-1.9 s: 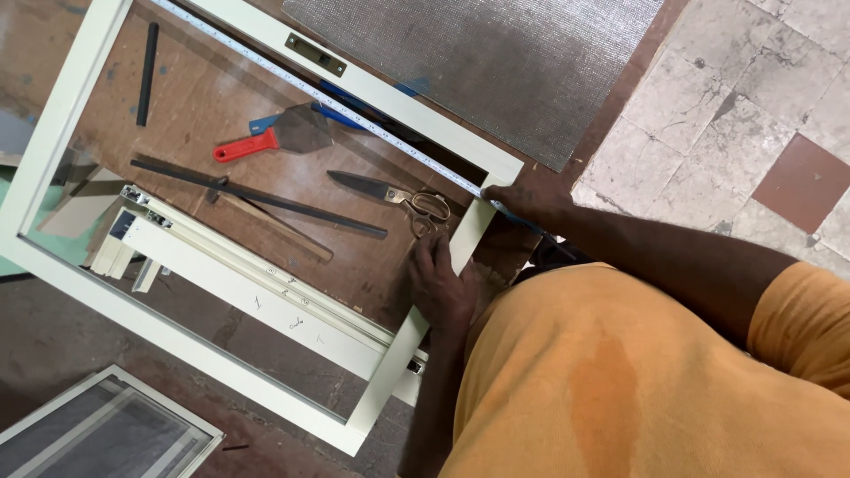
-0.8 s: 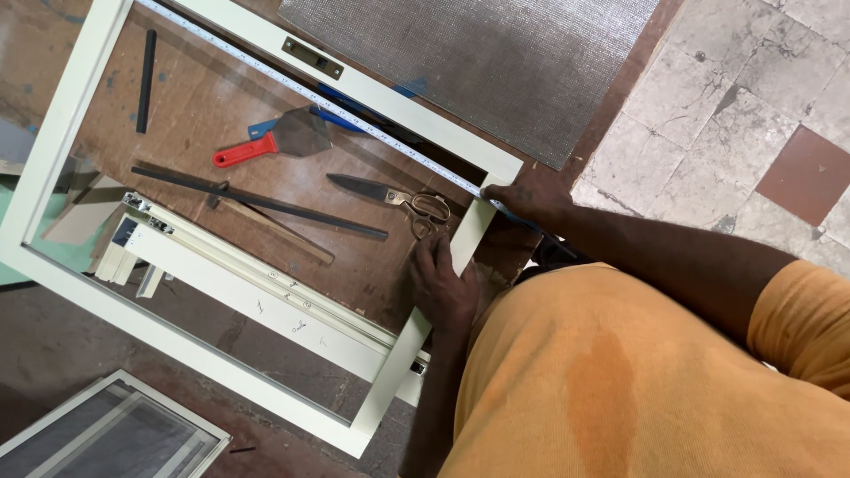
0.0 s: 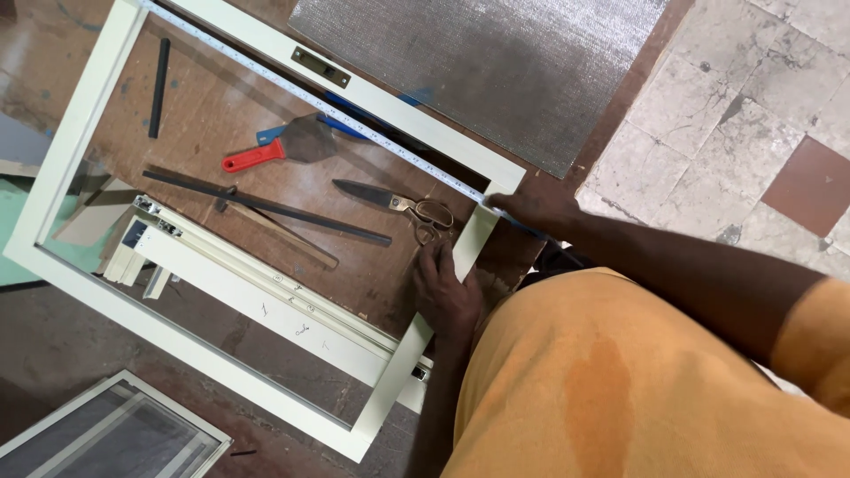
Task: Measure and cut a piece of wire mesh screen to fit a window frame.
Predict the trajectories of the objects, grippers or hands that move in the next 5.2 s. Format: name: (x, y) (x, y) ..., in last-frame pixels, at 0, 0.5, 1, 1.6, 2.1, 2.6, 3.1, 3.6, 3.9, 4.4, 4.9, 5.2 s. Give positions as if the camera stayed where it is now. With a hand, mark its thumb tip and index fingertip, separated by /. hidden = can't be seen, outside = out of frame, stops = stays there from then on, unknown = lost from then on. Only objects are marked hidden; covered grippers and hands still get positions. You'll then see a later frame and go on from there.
blue tape measure: (511, 215) (514, 172) (640, 117) outside outside outside outside outside outside outside outside outside
large brass-handled scissors: (400, 203) (400, 203) (398, 221) outside outside outside stops
left hand: (471, 266)/(447, 241) (469, 262)/(440, 236) (412, 194)/(383, 207) outside outside (511, 135)/(501, 148) (503, 150)/(504, 149) (493, 163)/(498, 158) (479, 152)/(484, 150) (468, 176)/(470, 170) (465, 177)/(466, 173) (470, 168)/(474, 166)
right hand: (490, 203)/(522, 218) (496, 166)/(499, 173) (634, 113)/(633, 115) outside outside outside outside outside outside outside outside outside

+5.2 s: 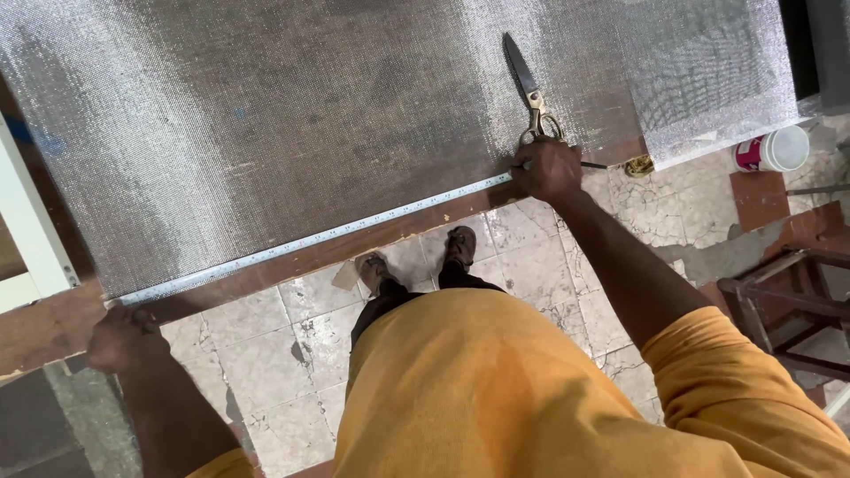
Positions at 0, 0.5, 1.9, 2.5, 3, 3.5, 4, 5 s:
blue tape measure: (527, 169) (531, 165) (538, 160) (536, 156) (529, 158) (560, 188) (600, 173) (632, 63)
left hand: (118, 307)/(127, 306) (114, 308)/(121, 307) (224, 259)/(216, 254) (498, 168)/(490, 180) (500, 165)/(493, 177) (497, 168)/(489, 174) (492, 168)/(483, 176) (487, 165)/(480, 173)
right hand: (512, 170)/(519, 161) (516, 163)/(532, 150) (515, 174)/(527, 170) (515, 173)/(526, 164) (517, 170)/(527, 164) (517, 207)/(523, 191) (545, 190)/(551, 185) (525, 144)/(530, 143)

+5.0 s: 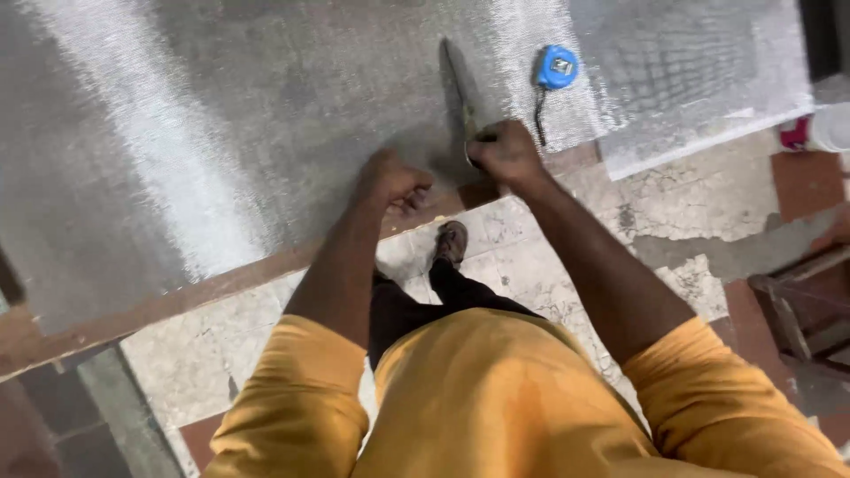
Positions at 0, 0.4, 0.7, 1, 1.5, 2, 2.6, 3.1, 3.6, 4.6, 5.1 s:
large brass-handled scissors: (470, 117) (574, 233) (557, 231) (486, 257) (480, 259) (478, 265) (466, 255) (458, 260) (458, 258) (444, 254) (443, 254)
left hand: (430, 181)/(423, 190) (431, 183)/(423, 190) (436, 183)/(427, 191) (437, 187)/(429, 194) (446, 185)/(440, 191) (447, 185)/(442, 193) (447, 184)/(438, 191) (448, 182)/(442, 190) (445, 182)/(439, 191) (437, 202)/(441, 207) (433, 189)/(439, 199)
right hand: (470, 158)/(480, 156) (597, 253)/(554, 259) (592, 249)/(544, 264) (527, 273)/(487, 289) (517, 276)/(478, 291) (508, 279)/(476, 286) (479, 280)/(479, 299) (468, 284)/(472, 304) (474, 277)/(476, 300) (465, 283)/(472, 306) (464, 283)/(473, 305)

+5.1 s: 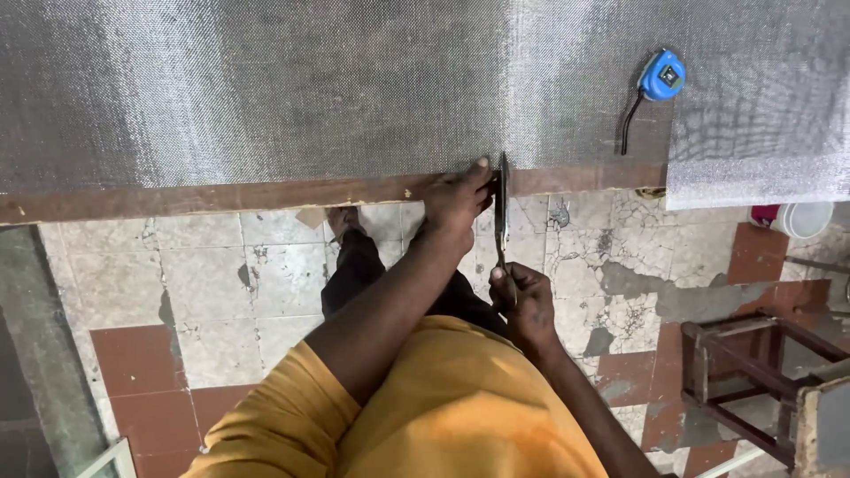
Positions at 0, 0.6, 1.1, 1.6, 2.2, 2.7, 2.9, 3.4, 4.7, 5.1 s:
large brass-handled scissors: (502, 234) (508, 228) (503, 189) (501, 187) (501, 155) (495, 154) (496, 166) (530, 202) (498, 121) (495, 119)
silver wire mesh sheet: (252, 86) (252, 86) (247, 73) (243, 69) (227, 63) (230, 60) (226, 53) (256, 44) (241, 50) (231, 45)
left hand: (484, 162)/(484, 174) (482, 163)/(482, 175) (480, 162)/(482, 171) (479, 161)/(481, 170) (476, 162)/(478, 172) (472, 160)/(473, 170) (471, 169)/(471, 177) (478, 183)/(486, 183) stops
right hand: (495, 268)/(496, 292) (509, 262)/(504, 284) (503, 219)/(495, 243) (493, 221)/(493, 242) (499, 183)/(493, 208) (484, 188)/(480, 208) (502, 207)/(497, 234) (559, 229)/(531, 254) (496, 151)/(491, 176) (494, 146)/(488, 165)

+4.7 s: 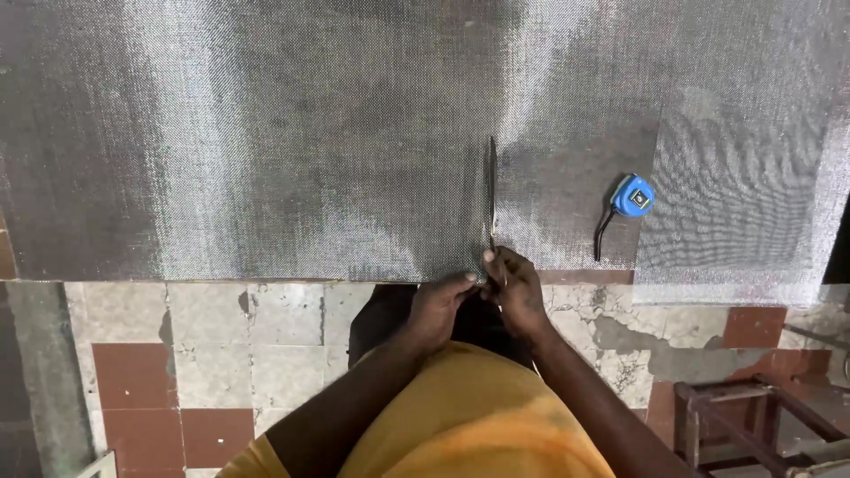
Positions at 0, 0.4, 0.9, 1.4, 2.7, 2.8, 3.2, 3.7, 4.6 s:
large brass-handled scissors: (491, 220) (490, 215) (498, 175) (495, 175) (494, 139) (494, 138) (499, 104) (501, 103) (509, 43)
silver wire mesh sheet: (252, 135) (242, 130) (242, 125) (242, 125) (245, 108) (243, 106) (248, 110) (249, 111) (257, 118)
left hand: (468, 277)/(476, 274) (471, 277)/(477, 274) (473, 275)/(476, 263) (475, 275)/(475, 260) (477, 277)/(480, 265) (477, 276)/(478, 262) (479, 280)/(478, 265) (480, 280)/(484, 272) (486, 286)/(492, 277)
right hand: (487, 252)/(483, 269) (487, 243)/(481, 255) (496, 198)/(484, 212) (491, 197)/(481, 219) (486, 162)/(485, 188) (485, 163)/(486, 189) (498, 128)/(498, 152) (490, 128)/(494, 147) (500, 72)/(497, 93)

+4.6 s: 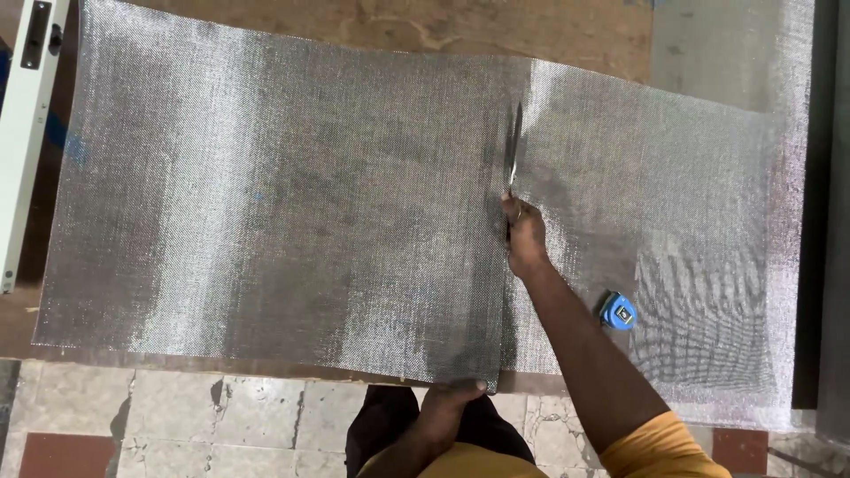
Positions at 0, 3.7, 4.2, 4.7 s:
large brass-handled scissors: (513, 173) (547, 70) (543, 71) (559, 92)
silver wire mesh sheet: (286, 206) hidden hidden (302, 195)
right hand: (505, 195)/(500, 209) (539, 94)/(526, 115) (533, 94)/(535, 123) (547, 122)/(545, 138)

